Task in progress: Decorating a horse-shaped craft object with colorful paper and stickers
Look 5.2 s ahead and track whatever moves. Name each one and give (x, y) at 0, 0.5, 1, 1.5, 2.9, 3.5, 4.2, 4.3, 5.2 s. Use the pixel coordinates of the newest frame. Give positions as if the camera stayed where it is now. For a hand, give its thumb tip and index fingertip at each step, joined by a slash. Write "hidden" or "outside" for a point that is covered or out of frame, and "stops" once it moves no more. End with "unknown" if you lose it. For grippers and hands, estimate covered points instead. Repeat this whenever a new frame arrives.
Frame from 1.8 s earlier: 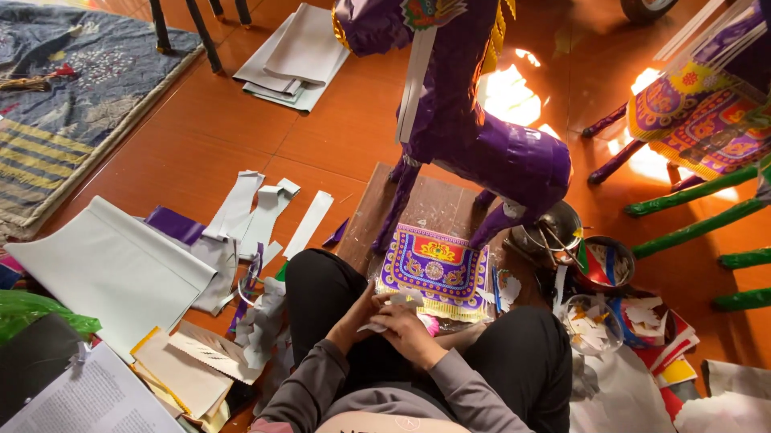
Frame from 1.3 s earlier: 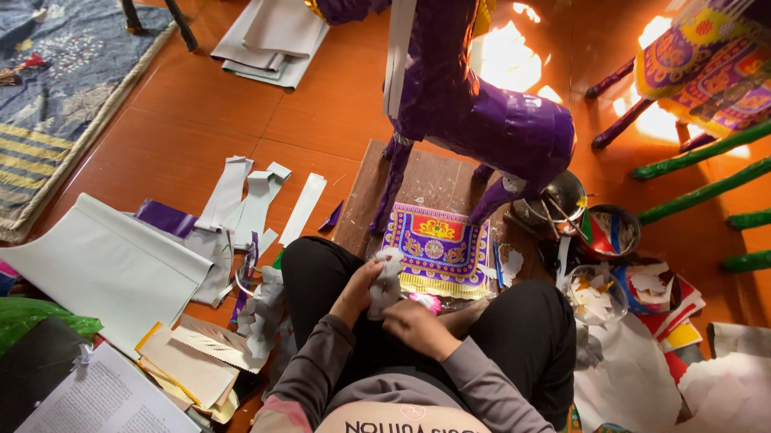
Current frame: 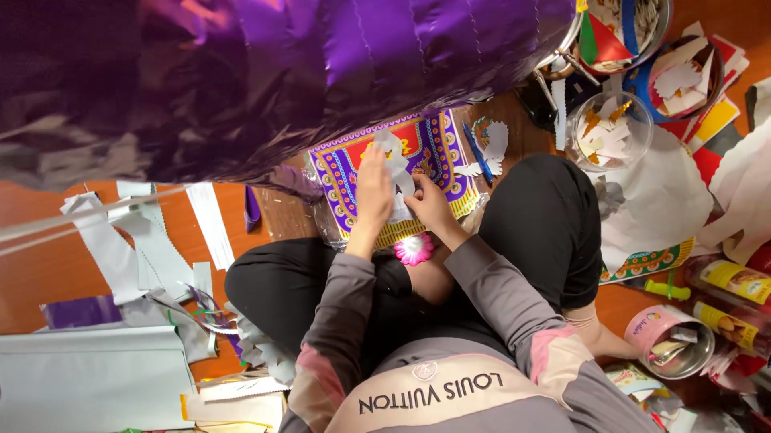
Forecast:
purple patterned paper panel: (398, 172) (398, 172) (398, 172) (398, 172) (398, 172) (396, 166) (387, 157) (386, 157) (367, 255)
purple patterned paper panel: hidden hidden hidden hidden (398, 226) (329, 302) (317, 306) (316, 309) (327, 303)
grey paper cutout sticker: (396, 174) (405, 172) (427, 261) (427, 261) (427, 261) (414, 252) (397, 205) (395, 208) hidden
left hand: (386, 167)/(384, 147) (410, 169)/(399, 140) (360, 170)/(360, 156) (331, 242)/(334, 232) (337, 257)/(322, 237) (301, 356)/(305, 351) (257, 372)/(253, 358) (255, 373)/(250, 358) (328, 294)/(320, 265)
right hand: (405, 199)/(408, 180) (398, 211)/(398, 205) (378, 237)/(380, 229) (368, 238)/(373, 231) (374, 357)/(364, 354) (420, 239)/(418, 231) (372, 242)/(361, 222) (369, 235)/(367, 228) (378, 385)/(366, 381)

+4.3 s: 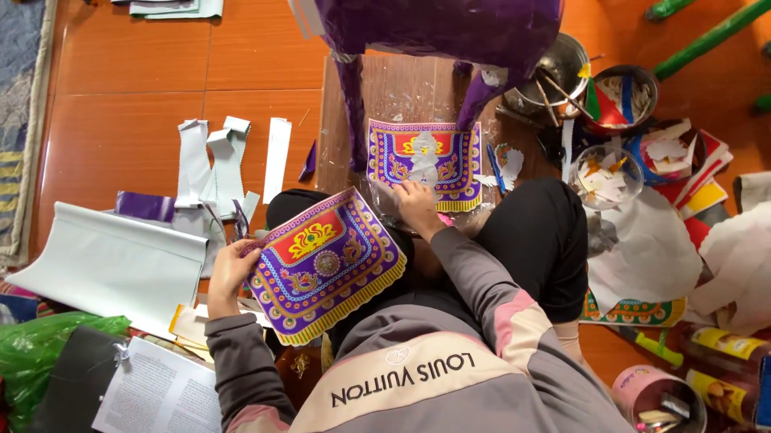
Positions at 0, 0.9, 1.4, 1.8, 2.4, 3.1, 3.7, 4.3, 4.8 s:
purple paper horse: (434, 26) (434, 26) (434, 26) (434, 26) (434, 26) (434, 26) outside outside outside
purple patterned paper panel: (424, 162) (379, 216) (402, 196) (409, 146) (447, 70) (450, 65) (478, 66) (484, 59) (475, 61)
purple patterned paper panel: (325, 262) (342, 253) stops
grey paper cutout sticker: (424, 158) hidden hidden (424, 147) (462, 70) (461, 66) (466, 75) (470, 73) (461, 73)
left hand: (267, 257)/(267, 247) (357, 181)/(360, 155) (378, 189)/(386, 148) (365, 96)/(371, 94) (350, 40)/(346, 48) (351, 27)/(344, 40) outside outside outside
right hand: (394, 200)/(394, 192) (371, 258)/(364, 243) (431, 184)/(422, 180) (462, 147)/(457, 135) (546, 37)/(546, 37) (545, 30)/(547, 38) (549, 27)/(548, 38) (553, 21)/(553, 34) (534, 50)/(530, 49)

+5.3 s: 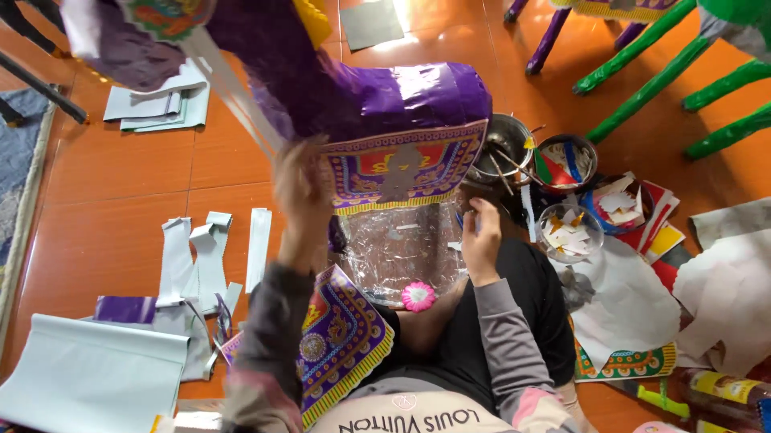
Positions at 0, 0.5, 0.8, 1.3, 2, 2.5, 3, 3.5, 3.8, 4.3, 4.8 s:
purple paper horse: (367, 108) (382, 105) (384, 105) (376, 98) (227, 99) (317, 119) (301, 123) (264, 184) stops
purple patterned paper panel: (401, 168) (361, 163) (351, 156) (412, 159) hidden hidden hidden hidden hidden hidden hidden
purple patterned paper panel: (331, 343) (331, 343) (331, 343) (331, 343) (331, 343) (331, 343) (331, 343) (338, 321) (376, 258) stops
grey paper cutout sticker: (401, 172) (372, 170) (357, 154) (419, 157) hidden hidden hidden hidden hidden hidden hidden
wooden glue stick: (501, 174) (501, 174) (501, 174) (501, 174) (501, 174) (501, 174) (501, 174) (501, 174) (501, 174) (491, 160) (480, 182)
left hand: (323, 163)/(323, 138) (346, 229)/(329, 205) (345, 229)/(334, 209) (360, 240)/(352, 218) (284, 219)/(270, 211) (331, 223)/(316, 212) (326, 228)/(318, 221) (308, 224)/(304, 219) (310, 251)/(299, 244) (335, 264)/(322, 253) (334, 259)/(337, 252)
right hand: (471, 208)/(472, 197) (401, 151)/(399, 135) (323, 165)/(316, 148) (296, 135)/(317, 112) (333, 169)/(326, 152) (404, 144)/(407, 141) (403, 145)/(423, 121) (372, 282)/(366, 274) (416, 251)/(420, 244) (472, 193)/(477, 184) (487, 214)/(484, 206)

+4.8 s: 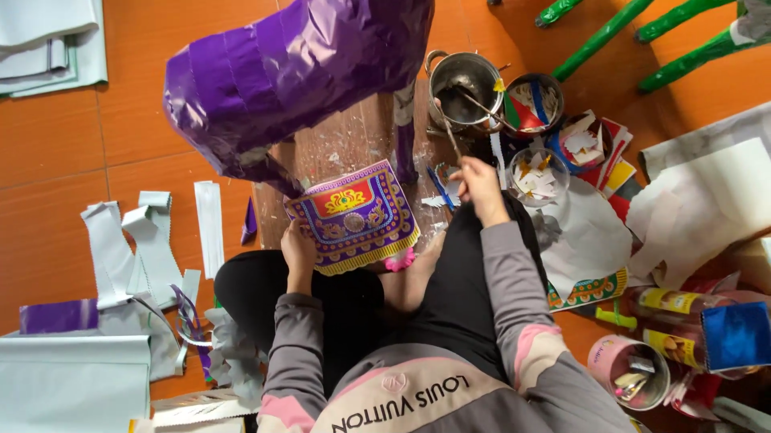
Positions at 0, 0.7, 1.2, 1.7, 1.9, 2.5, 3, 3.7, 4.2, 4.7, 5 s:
purple patterned paper panel: (353, 219) (349, 225) (349, 225) (349, 225) (349, 225) (349, 225) (349, 225) (370, 224) (367, 228) (350, 231) (346, 238)
wooden glue stick: (449, 132) (373, 242) (384, 267) (373, 218) (394, 265) (386, 266) (369, 208) (466, 113) (457, 119) stops
left hand: (304, 230)/(306, 222) (348, 253)/(339, 232) (347, 255)/(332, 229) (346, 253)/(332, 230) (345, 252)/(333, 229) (342, 248)/(336, 231) (342, 247)/(336, 232) (317, 226)/(318, 223) (312, 233)/(315, 227) (307, 240)/(310, 232) (352, 255)/(355, 260)
right hand: (465, 167)/(460, 159) (400, 242)/(388, 235) (405, 269)/(404, 269) (385, 235)/(381, 233) (410, 259)/(410, 264) (404, 266)/(406, 269) (377, 228)/(369, 221) (467, 141)/(479, 125) (530, 201)/(527, 200) (535, 217)/(537, 220) (472, 215)/(477, 206)

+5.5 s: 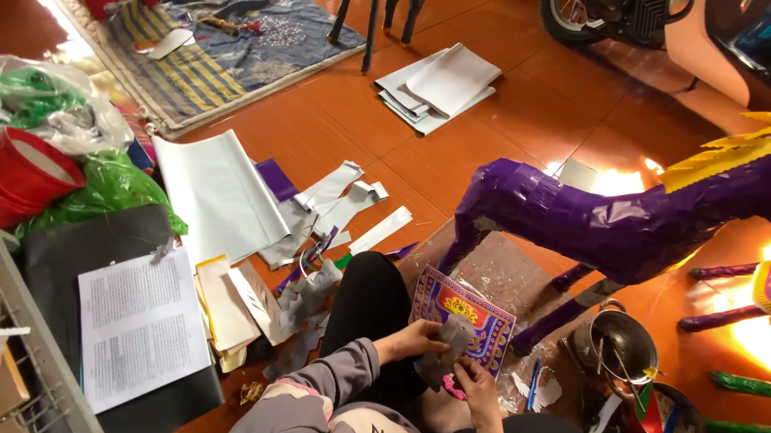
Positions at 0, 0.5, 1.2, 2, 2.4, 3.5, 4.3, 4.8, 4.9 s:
grey paper cutout sticker: (449, 346) (456, 361) (461, 353) (457, 354) (470, 354) (448, 357) (458, 332) stops
grey sticker backing paper: hidden hidden hidden (430, 379) (335, 297) hidden hidden hidden hidden
left hand: (451, 349)/(455, 345) (446, 345)/(448, 341) (456, 358)/(451, 366) (444, 357)/(448, 360) (337, 292)/(344, 281) (452, 342)/(459, 326) (461, 313)/(471, 303) (456, 338)/(473, 312) (458, 334)/(471, 312)
right hand: (455, 363)/(452, 360) (458, 366)/(457, 375) (445, 370)/(439, 370) (450, 365)/(460, 383) (472, 364)/(472, 366) (452, 363)/(464, 343) (456, 347)/(465, 337) (453, 347)/(451, 334) (440, 356)/(437, 348)

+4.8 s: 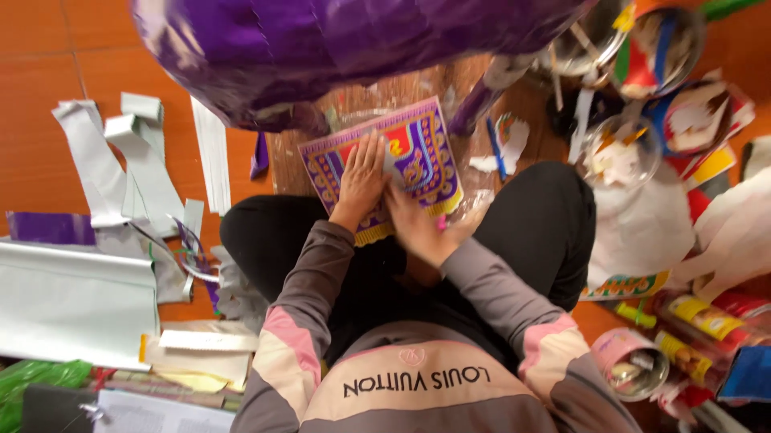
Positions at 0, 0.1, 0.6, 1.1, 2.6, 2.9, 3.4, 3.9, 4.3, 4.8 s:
purple paper horse: (349, 42) (349, 42) (349, 42) (349, 42) (347, 11) (337, 3) (325, 8) (340, 1) outside (331, 2)
purple patterned paper panel: (385, 168) (385, 168) (381, 198) (378, 198) stops
grey paper cutout sticker: (389, 168) (388, 172) (379, 197) (375, 198) (374, 191) stops
wooden glue stick: (555, 75) (555, 75) (555, 75) (571, 50) (488, 117) (313, 122) (230, 149) (447, 132) (285, 139) (325, 121)
left hand: (392, 174)/(384, 138) (390, 171)/(382, 138) (292, 191)/(295, 172) (265, 169)/(276, 148) (330, 145)/(305, 106) (330, 143)/(311, 120) (326, 147)/(306, 124) (330, 139)/(311, 118) stops
right hand: (395, 202)/(381, 193) (391, 218)/(382, 213) (474, 146)/(476, 138) (581, 79)/(581, 71) (495, 174)/(497, 158) (366, 179)/(356, 171) (301, 203)/(280, 192) (423, 194)/(414, 178) (349, 177)/(337, 171) (376, 165)/(373, 157)

